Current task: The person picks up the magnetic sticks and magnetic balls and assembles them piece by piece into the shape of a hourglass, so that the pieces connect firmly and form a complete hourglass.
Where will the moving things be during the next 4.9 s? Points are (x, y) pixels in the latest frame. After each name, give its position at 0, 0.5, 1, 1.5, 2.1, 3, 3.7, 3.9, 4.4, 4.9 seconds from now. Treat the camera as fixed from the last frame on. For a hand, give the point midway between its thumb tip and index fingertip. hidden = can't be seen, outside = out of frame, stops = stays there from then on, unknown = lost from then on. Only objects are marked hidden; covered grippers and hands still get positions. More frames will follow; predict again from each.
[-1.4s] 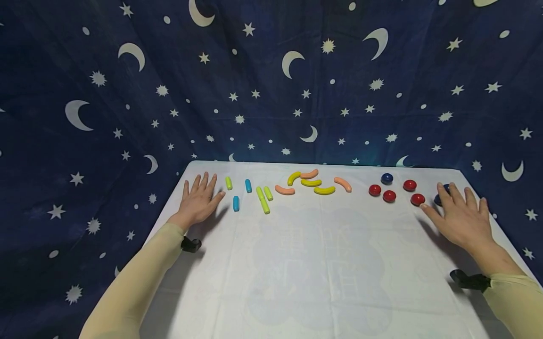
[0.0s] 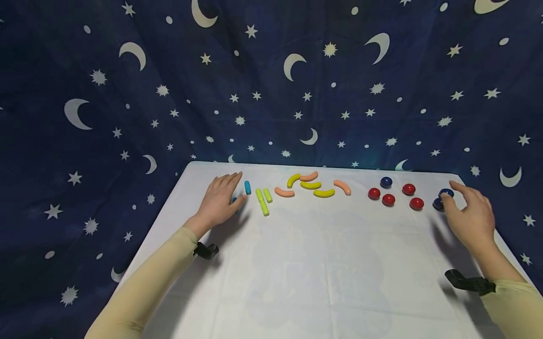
peach curved magnetic stick: (284, 194) (284, 194) (284, 194) (284, 194) (290, 196) (304, 236) (303, 228) stops
left hand: (245, 184) (258, 187) (275, 192) (288, 195) (295, 196) (309, 236) (308, 229) (305, 229) stops
right hand: (456, 188) (464, 188) (464, 199) (473, 208) (476, 210) (458, 205) (457, 204) (455, 204) (452, 205) (450, 211)

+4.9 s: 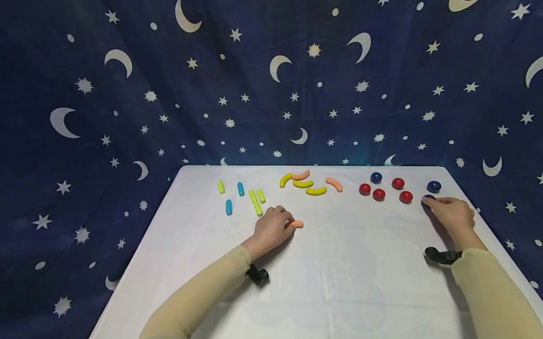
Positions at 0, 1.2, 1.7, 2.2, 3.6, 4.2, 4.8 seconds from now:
dark blue magnetic ball: (428, 201) (342, 217) (323, 220) (313, 218) (310, 218) stops
right hand: (438, 203) (345, 219) (325, 222) (315, 221) (311, 220) (310, 220) (319, 211)

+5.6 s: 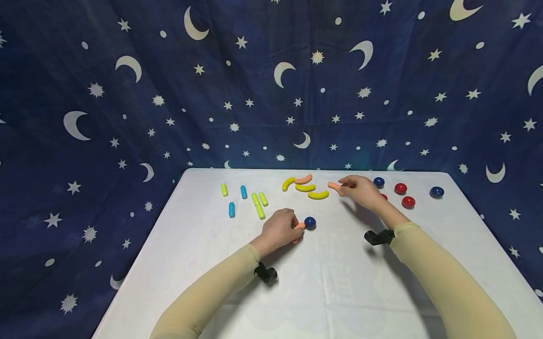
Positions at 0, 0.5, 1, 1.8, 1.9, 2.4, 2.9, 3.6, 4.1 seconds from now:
peach curved magnetic stick: (337, 187) (337, 187) (337, 187) (335, 187) (335, 187) (335, 186) (335, 186) (333, 183) (329, 196)
right hand: (341, 186) (342, 182) (342, 182) (339, 185) (338, 185) (338, 186) (338, 187) (335, 183) (330, 196)

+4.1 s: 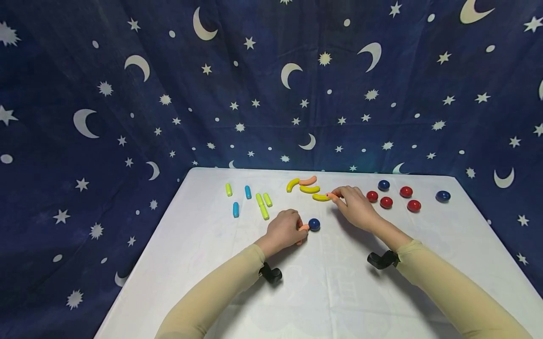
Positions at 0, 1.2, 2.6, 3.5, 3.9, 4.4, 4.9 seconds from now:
peach curved magnetic stick: (302, 230) (302, 231) (302, 232) (303, 245) (303, 251) (308, 256) (306, 257)
dark blue magnetic ball: (314, 224) (314, 224) (313, 224) (309, 226) (300, 223) (301, 237) (300, 240)
peach curved magnetic stick: (334, 198) (331, 225) (328, 226) (326, 226) (317, 224) (312, 224) (310, 226)
right hand: (335, 198) (332, 228) (330, 229) (329, 230) (321, 226) (314, 225) (313, 224)

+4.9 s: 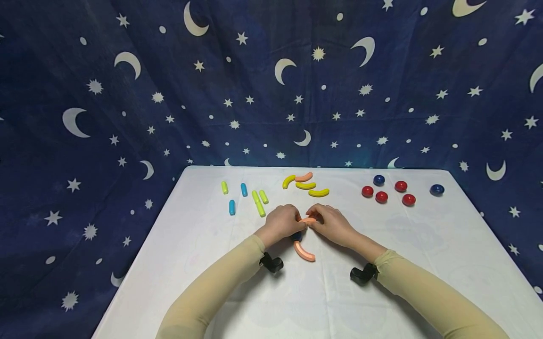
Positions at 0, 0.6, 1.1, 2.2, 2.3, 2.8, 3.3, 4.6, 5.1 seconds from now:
red magnetic ball: (408, 200) (408, 200) (408, 200) (408, 200) (408, 200) (408, 199) (408, 199) (400, 202) (356, 213)
right hand: (309, 220) (320, 217) (362, 199) (418, 198) (418, 198) (417, 199) (417, 200) (406, 202) (360, 215)

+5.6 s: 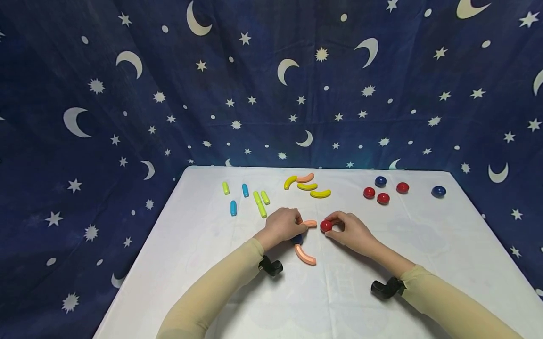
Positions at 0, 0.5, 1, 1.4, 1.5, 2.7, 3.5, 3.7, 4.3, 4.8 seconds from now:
peach curved magnetic stick: (304, 257) (304, 258) (313, 260) stops
dark blue magnetic ball: (297, 239) (297, 240) (301, 244) (301, 250) stops
red magnetic ball: (326, 226) (322, 226) (320, 222) (313, 223) stops
yellow curved magnetic stick: (321, 194) (321, 194) (321, 194) (321, 194) (321, 194) (320, 195) (326, 203) (328, 207) (333, 208) (332, 206)
right hand: (329, 228) (325, 227) (321, 225) (315, 225) (314, 224) (325, 194) (328, 206) (330, 208) (338, 206) (335, 208)

